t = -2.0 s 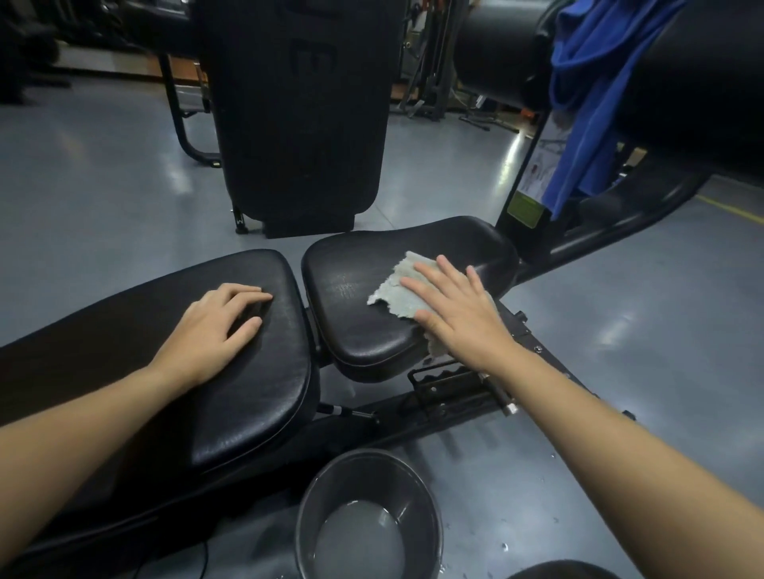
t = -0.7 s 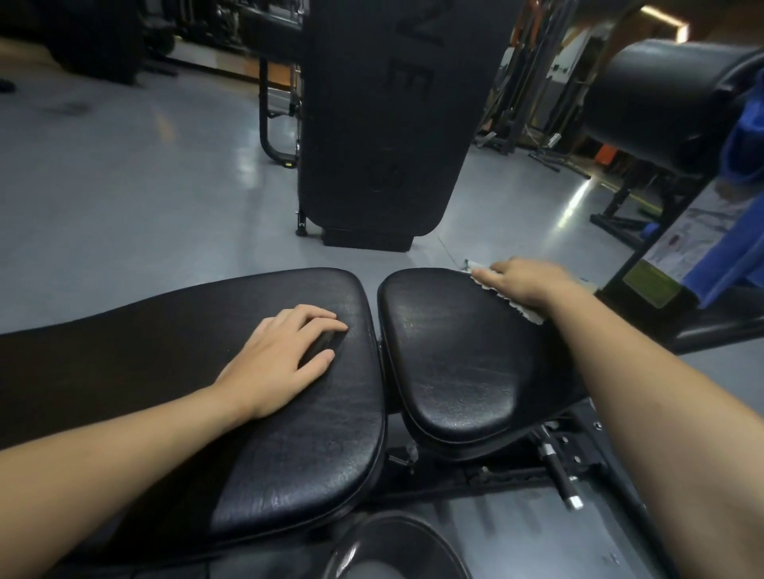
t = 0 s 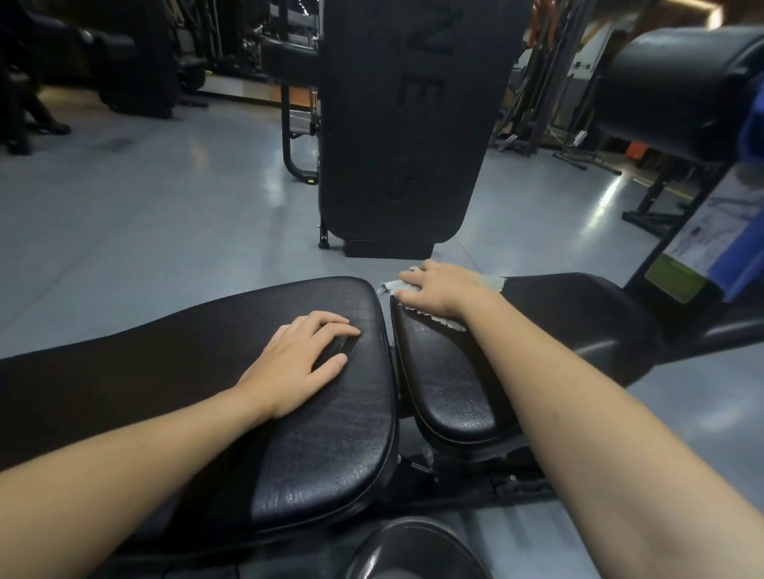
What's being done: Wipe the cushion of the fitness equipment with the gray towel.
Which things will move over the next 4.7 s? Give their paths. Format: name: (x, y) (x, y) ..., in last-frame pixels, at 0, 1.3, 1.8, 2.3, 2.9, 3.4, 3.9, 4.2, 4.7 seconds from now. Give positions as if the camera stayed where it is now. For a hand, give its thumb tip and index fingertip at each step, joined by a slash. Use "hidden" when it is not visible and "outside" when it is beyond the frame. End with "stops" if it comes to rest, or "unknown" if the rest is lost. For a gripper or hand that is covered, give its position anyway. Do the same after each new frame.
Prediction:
gray towel: (436, 298) (448, 371) (384, 370) (335, 447) (348, 485) (343, 473) (268, 518) (276, 493) (342, 474)
left hand: (342, 354)/(358, 332) (342, 355)/(356, 331) (344, 356)/(356, 332) (336, 348)/(352, 335) (356, 391)/(355, 365) (377, 521)/(321, 386) outside/(293, 416) (305, 559)/(314, 414) (371, 533)/(376, 398)
right hand: (398, 291)/(401, 278) (400, 368)/(407, 316) (383, 393)/(378, 329) (317, 462)/(321, 389) (413, 382)/(432, 325) (428, 391)/(446, 340) (427, 392)/(440, 351) (427, 395)/(438, 358) (452, 382)/(441, 354)

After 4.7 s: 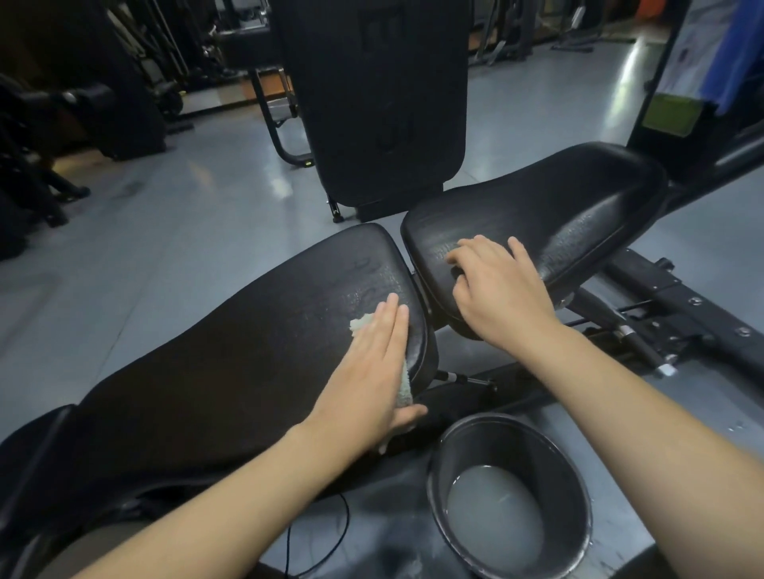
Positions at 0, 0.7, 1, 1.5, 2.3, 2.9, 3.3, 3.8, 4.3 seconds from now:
gray towel: (392, 372) (379, 303) (344, 298) (381, 376) (308, 420) (177, 456) (133, 464) (81, 490) (49, 505)
left hand: (430, 413)/(402, 305) (391, 276)/(357, 245) (354, 273)/(323, 252) (418, 392)/(384, 303) (335, 453)/(307, 348) (200, 488)/(187, 390) (156, 493)/(141, 400) (112, 514)/(86, 424) (72, 539)/(61, 432)
right hand: (467, 275)/(453, 256) (468, 278)/(465, 257) (443, 283)/(458, 260) (440, 286)/(453, 258) (336, 352)/(333, 323) (252, 392)/(254, 354) (180, 427)/(210, 371) (172, 428)/(196, 371) (173, 425)/(194, 370)

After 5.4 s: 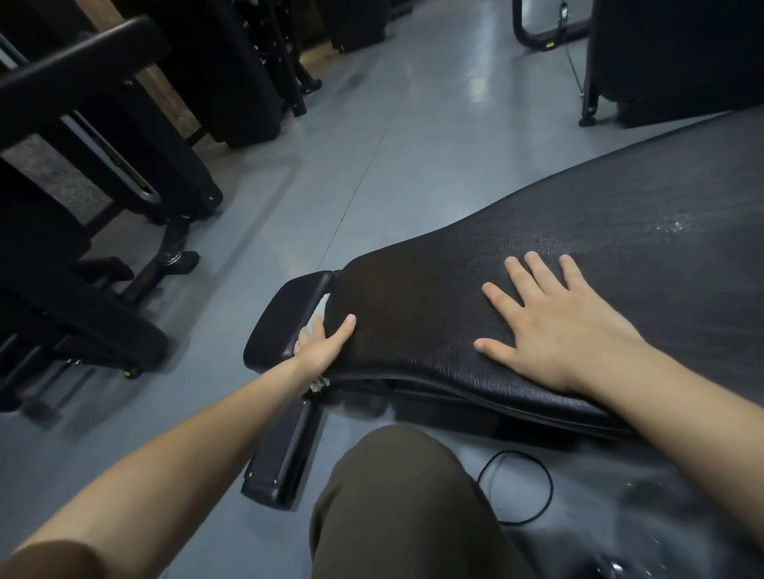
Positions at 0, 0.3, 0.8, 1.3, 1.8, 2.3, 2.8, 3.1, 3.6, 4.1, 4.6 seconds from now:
gray towel: (315, 328) (327, 294) (361, 278) (396, 262) (432, 245) (481, 230) (570, 194) (700, 154) outside outside outside
left hand: (356, 313)/(320, 315) (360, 300)/(329, 292) (383, 253)/(371, 250) (488, 240)/(455, 212) (456, 226)/(454, 225) (495, 203)/(491, 219) (596, 161)/(580, 176) outside/(699, 144) outside outside outside
right hand: (481, 336)/(489, 276) (481, 336)/(489, 274) (477, 335)/(491, 276) (478, 334)/(488, 268) (480, 332)/(491, 268) (481, 332)/(490, 270) outside outside outside outside outside

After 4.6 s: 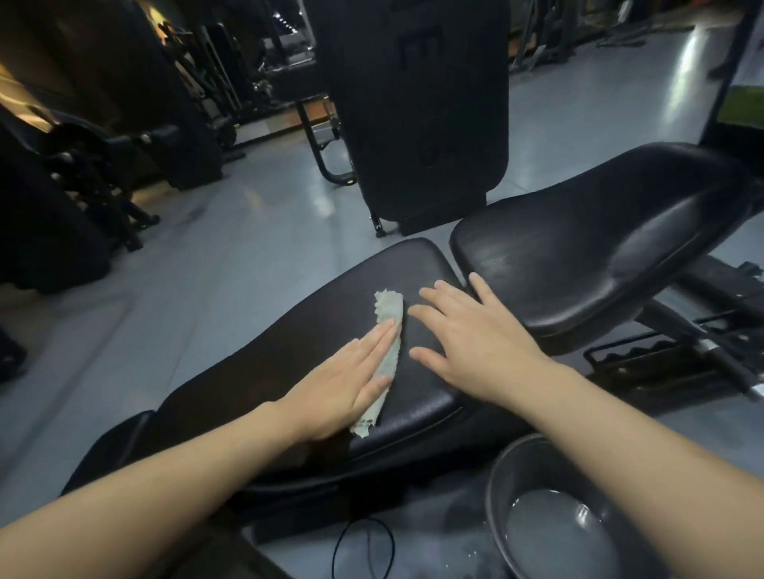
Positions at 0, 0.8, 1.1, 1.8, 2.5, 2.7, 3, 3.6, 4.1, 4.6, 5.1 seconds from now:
gray towel: (384, 358) (212, 421) (161, 448) (114, 473) (105, 487) (124, 458) (120, 468) (91, 505) (90, 509) (94, 510) (57, 531)
left hand: (388, 373)/(394, 326) (202, 444)/(217, 409) (153, 487)/(161, 451) (99, 521)/(105, 478) (127, 483)/(146, 436) (141, 452)/(154, 417) (129, 466)/(142, 437) (91, 531)/(86, 496) (85, 574)/(89, 491) (101, 558)/(94, 474) (83, 557)/(34, 509)
right hand: (406, 345)/(405, 298) (215, 445)/(237, 403) (169, 460)/(182, 423) (124, 495)/(148, 450) (134, 492)/(147, 448) (140, 491)/(149, 448) (141, 491)/(148, 448) (140, 492)/(148, 449) (138, 492)/(148, 449) (127, 491)/(148, 449) (126, 491)/(147, 449)

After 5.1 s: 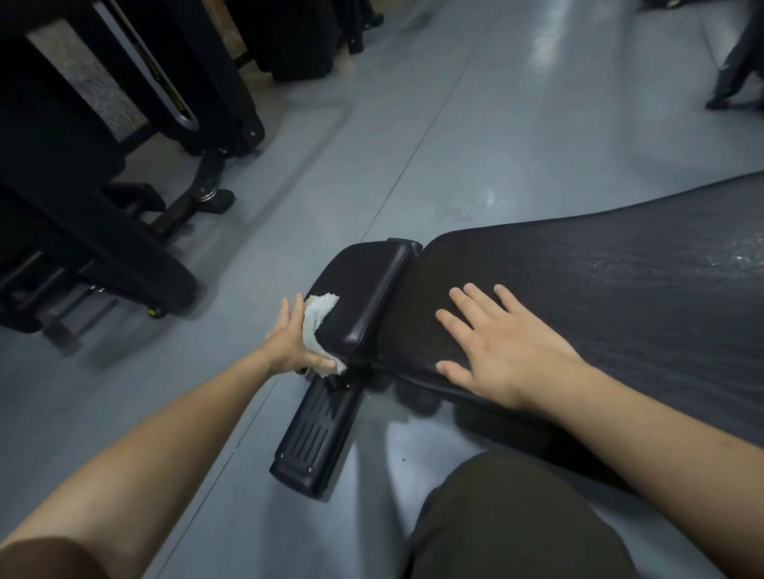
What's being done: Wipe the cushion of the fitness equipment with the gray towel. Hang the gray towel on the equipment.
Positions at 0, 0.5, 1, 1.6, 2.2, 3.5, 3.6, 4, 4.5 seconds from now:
gray towel: (316, 328) (311, 318) (309, 303) (344, 247) (403, 243) (394, 315) (456, 314) hidden hidden
left hand: (339, 369)/(296, 295) (351, 333)/(319, 304) (345, 309)/(316, 289) (374, 255)/(359, 241) (412, 245)/(414, 242) (384, 342)/(430, 313) (456, 350)/(518, 307) unknown
right hand: (443, 358)/(439, 302) (444, 359)/(440, 304) (442, 357)/(440, 302) (440, 363)/(447, 314) (436, 357)/(437, 298) (498, 370)/(494, 325) (543, 353)/(537, 316) unknown

